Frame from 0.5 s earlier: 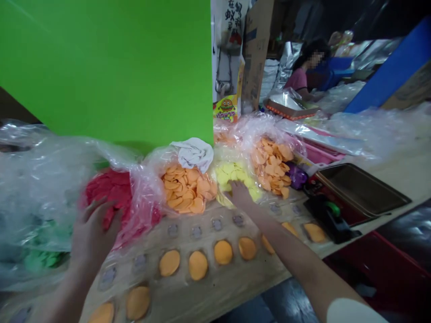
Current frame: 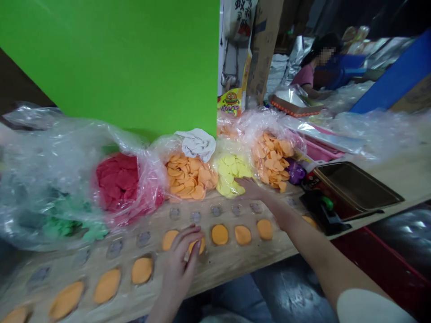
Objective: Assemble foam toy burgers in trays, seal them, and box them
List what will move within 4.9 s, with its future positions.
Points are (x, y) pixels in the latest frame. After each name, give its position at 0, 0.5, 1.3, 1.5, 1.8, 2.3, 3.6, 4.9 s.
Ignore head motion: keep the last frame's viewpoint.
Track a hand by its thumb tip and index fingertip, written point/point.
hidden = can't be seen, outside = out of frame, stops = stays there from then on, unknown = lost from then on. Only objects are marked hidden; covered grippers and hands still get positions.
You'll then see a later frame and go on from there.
stack of yellow foam slices: hidden hidden (246, 177) (233, 205) (254, 220) (280, 236) (263, 227) (250, 228)
left hand: (197, 245)/(202, 236) (199, 252)/(203, 244) (218, 200)/(221, 195) (230, 185)/(243, 188) (257, 209)/(264, 204) (283, 222)/(286, 220) (268, 227)/(264, 210) (255, 227)/(251, 221)
right hand: (237, 197)/(236, 178) (237, 184)/(236, 179) (243, 170)/(240, 170) (234, 217)/(231, 194) (269, 222)/(264, 216) (318, 215)/(318, 208) (289, 218)/(285, 216) (269, 227)/(267, 218)

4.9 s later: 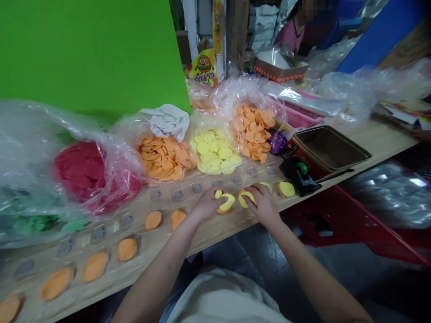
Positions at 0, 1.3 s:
stack of yellow foam slices: (224, 200) (204, 210)
yellow foam slice: (246, 197) (239, 203)
left hand: (228, 198)/(226, 194) (202, 210)/(208, 203)
right hand: (244, 197)/(243, 189) (215, 165)/(216, 162)

